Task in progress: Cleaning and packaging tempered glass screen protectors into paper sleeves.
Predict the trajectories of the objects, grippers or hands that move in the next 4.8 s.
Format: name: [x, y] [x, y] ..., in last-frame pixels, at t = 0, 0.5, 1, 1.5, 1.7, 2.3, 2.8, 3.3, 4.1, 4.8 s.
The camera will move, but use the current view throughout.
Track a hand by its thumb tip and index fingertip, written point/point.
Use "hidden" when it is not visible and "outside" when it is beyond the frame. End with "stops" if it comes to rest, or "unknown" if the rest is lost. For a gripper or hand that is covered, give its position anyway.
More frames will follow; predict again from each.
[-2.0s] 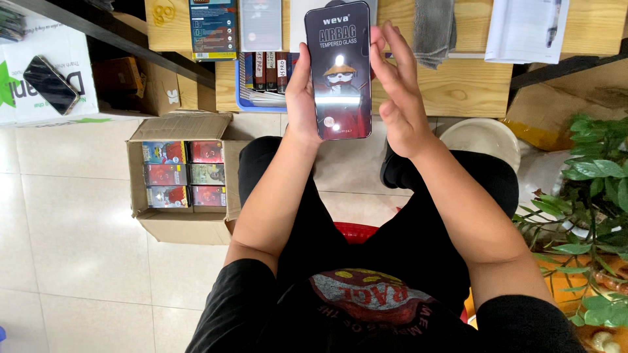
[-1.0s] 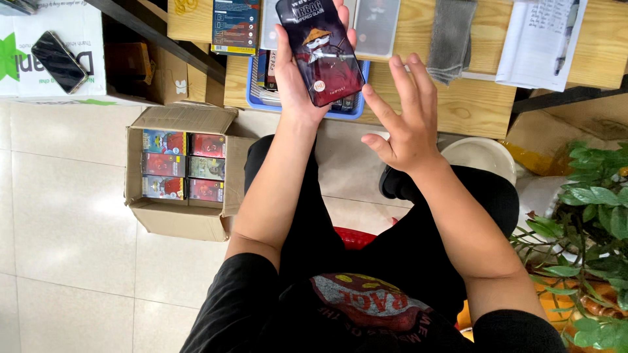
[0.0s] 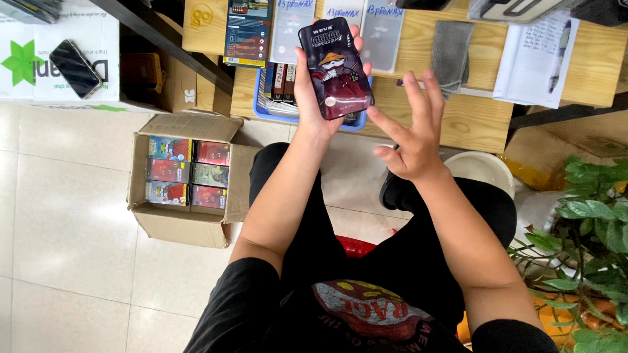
tempered glass screen protector with panda print: [336, 69] [343, 68] [354, 71] [397, 120] [396, 126] [411, 129] [388, 116] [384, 104] [382, 103] [384, 116]
gray cleaning cloth: [450, 57] [450, 57] [450, 57] [450, 57] [450, 57] [450, 57] [450, 57] [450, 57] [446, 65] [409, 74]
left hand: [298, 47]/[329, 20] [305, 47]/[324, 19] [337, 46]/[337, 15] [405, 108]/[412, 62] [408, 128]/[419, 83] [421, 147]/[416, 67] [362, 83]/[409, 63] [354, 68]/[407, 60] [365, 68]/[403, 67] [383, 84]/[403, 82]
right hand: [383, 153]/[368, 110] [371, 164]/[356, 119] [370, 170]/[350, 129] [424, 133]/[406, 83] [436, 120]/[406, 83] [457, 104]/[409, 80] [473, 65]/[469, 64] [465, 51]/[473, 44] [456, 67]/[449, 60] [415, 91]/[401, 80]

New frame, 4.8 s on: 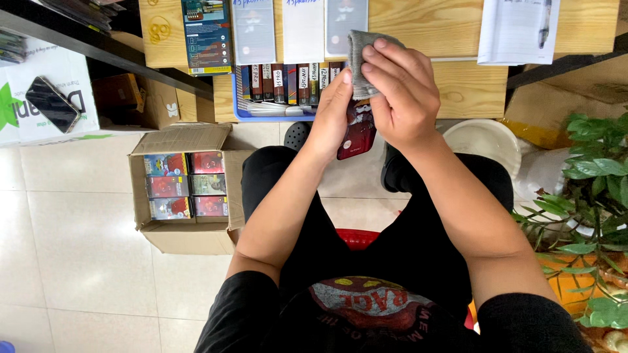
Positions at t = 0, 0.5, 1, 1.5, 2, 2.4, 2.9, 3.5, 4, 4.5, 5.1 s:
tempered glass screen protector with panda print: [358, 106] [359, 104] [345, 91] [295, 66] [322, 74] [319, 69] [317, 71] [307, 74] [313, 74] [338, 78] [343, 98]
gray cleaning cloth: [371, 61] [381, 58] [355, 84] [336, 149] [370, 94] [333, 125] [347, 118] [369, 108] [390, 101] [419, 56] [361, 59]
left hand: [350, 73]/[373, 67] [347, 79]/[369, 55] [316, 72]/[340, 70] [253, 46]/[287, 18] [276, 55]/[292, 34] [277, 56]/[289, 35] [275, 53]/[300, 31] [266, 51]/[297, 28] [269, 54]/[297, 33] [315, 61]/[346, 28] [330, 79]/[350, 50]
right hand: [380, 79]/[363, 69] [400, 76]/[382, 59] [345, 106]/[330, 97] [354, 131]/[350, 120] [378, 81]/[398, 70] [321, 126]/[344, 110] [345, 107]/[352, 107] [361, 94]/[376, 97] [394, 83]/[412, 80] [432, 36]/[443, 36] [388, 75]/[367, 41]

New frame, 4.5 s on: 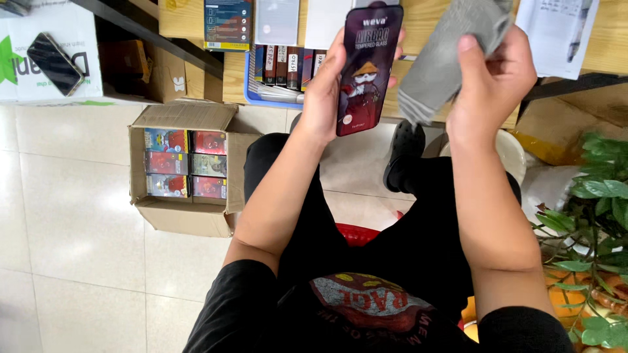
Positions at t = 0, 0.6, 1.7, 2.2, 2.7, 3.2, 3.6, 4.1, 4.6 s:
tempered glass screen protector with panda print: [366, 71] [368, 92] [332, 61] [390, 84] [352, 63] [352, 68] [395, 89] [391, 95] [381, 107]
gray cleaning cloth: [449, 57] [391, 53] [350, 130] [426, 62] [389, 87] [389, 89] [433, 59] [436, 56] [406, 69]
left hand: [346, 50]/[381, 18] [357, 70]/[381, 43] [298, 27]/[351, 15] [374, 70]/[394, 31] [319, 38]/[375, 30] [322, 43]/[372, 28] [384, 72]/[407, 49] [381, 73]/[404, 51] [386, 73]/[407, 58]
right hand: [468, 38]/[479, 39] [417, 73]/[401, 35] [364, 144]/[342, 129] [428, 32]/[445, 22] [385, 75]/[406, 77] [391, 75]/[399, 77] [442, 34]/[446, 32] [441, 32]/[451, 26] [405, 62]/[414, 53]

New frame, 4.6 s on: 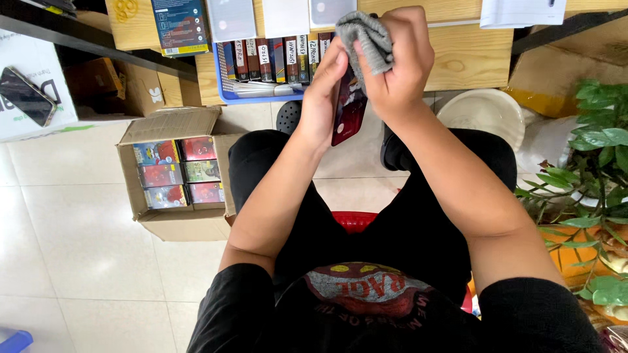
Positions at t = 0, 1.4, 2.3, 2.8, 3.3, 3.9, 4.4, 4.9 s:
tempered glass screen protector with panda print: [349, 90] [341, 86] [314, 55] [275, 53] [291, 55] [324, 67] [350, 77] [348, 77]
gray cleaning cloth: [367, 45] [344, 39] [324, 80] [304, 122] [392, 49] [400, 46] [349, 33] [346, 35]
left hand: [347, 53]/[368, 32] [328, 41]/[350, 18] [273, 25]/[329, 17] [223, 25]/[261, 13] [248, 26]/[270, 16] [285, 35]/[328, 19] [336, 41]/[352, 13] [340, 46]/[358, 28]
right hand: [364, 38]/[374, 26] [349, 50]/[344, 15] [316, 111]/[296, 88] [308, 145]/[284, 141] [419, 18]/[419, 29] [434, 2]/[433, 19] [370, 47]/[350, 19] [365, 52]/[346, 22]

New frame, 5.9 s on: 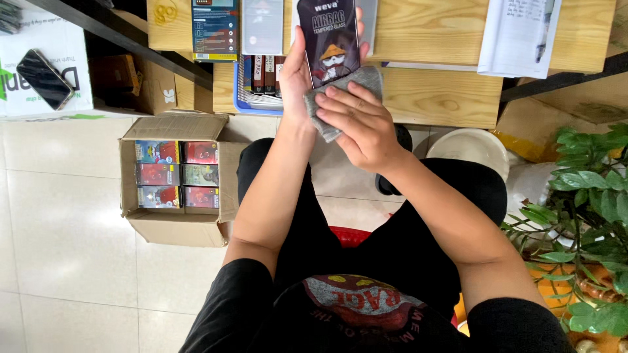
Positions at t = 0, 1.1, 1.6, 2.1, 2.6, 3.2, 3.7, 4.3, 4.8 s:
tempered glass screen protector with panda print: [333, 57] [327, 65] [339, 73] [357, 80] [363, 104] [320, 66] [322, 66] [324, 66] [327, 67]
gray cleaning cloth: [341, 100] [423, 77] [427, 65] [426, 56] [375, 61] [330, 109] [340, 136] [406, 83] [400, 82]
left hand: [298, 30]/[345, 10] [287, 29]/[334, 17] [303, 37]/[355, 21] [332, 48]/[376, 32] [354, 69]/[373, 69] [282, 37]/[317, 27] unknown
right hand: [338, 126]/[318, 113] [453, 40]/[430, 58] [440, 57]/[440, 47] [438, 43]/[444, 26] [368, 84]/[360, 64] [328, 134]/[313, 126] [353, 123]/[342, 115] [424, 53]/[408, 61] [410, 59]/[411, 62]

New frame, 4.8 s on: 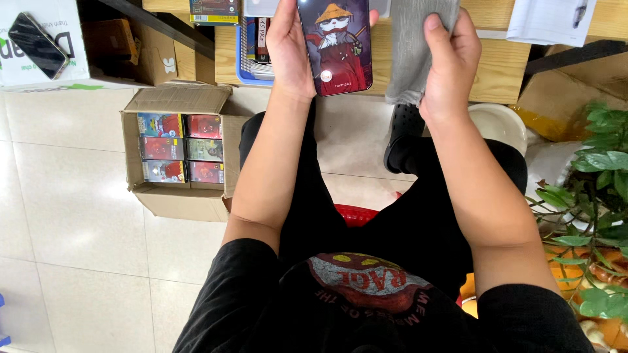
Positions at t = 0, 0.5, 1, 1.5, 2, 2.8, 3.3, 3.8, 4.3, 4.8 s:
tempered glass screen protector with panda print: [336, 29] [337, 29] [390, 45] [383, 44] [331, 12] [331, 26] [334, 18] outside [345, 22] outside
gray cleaning cloth: [418, 47] [374, 62] [429, 22] [419, 3] [372, 54] [370, 72] [376, 59] [391, 46] [385, 44] [384, 49]
left hand: outside outside [376, 21]/[401, 8] [356, 18]/[382, 25] outside [334, 55]/outside [352, 49]/[298, 18] [282, 7]/outside [326, 33]/outside [332, 15]/outside
right hand: [431, 18]/[431, 22] [374, 62]/[373, 43] [427, 17]/[418, 12] [415, 19]/[411, 6] [372, 52]/[371, 63] [390, 47]/[387, 54] [396, 39]/[402, 61] [409, 29]/[403, 32] [408, 29]/[400, 19] [410, 31]/[398, 23]

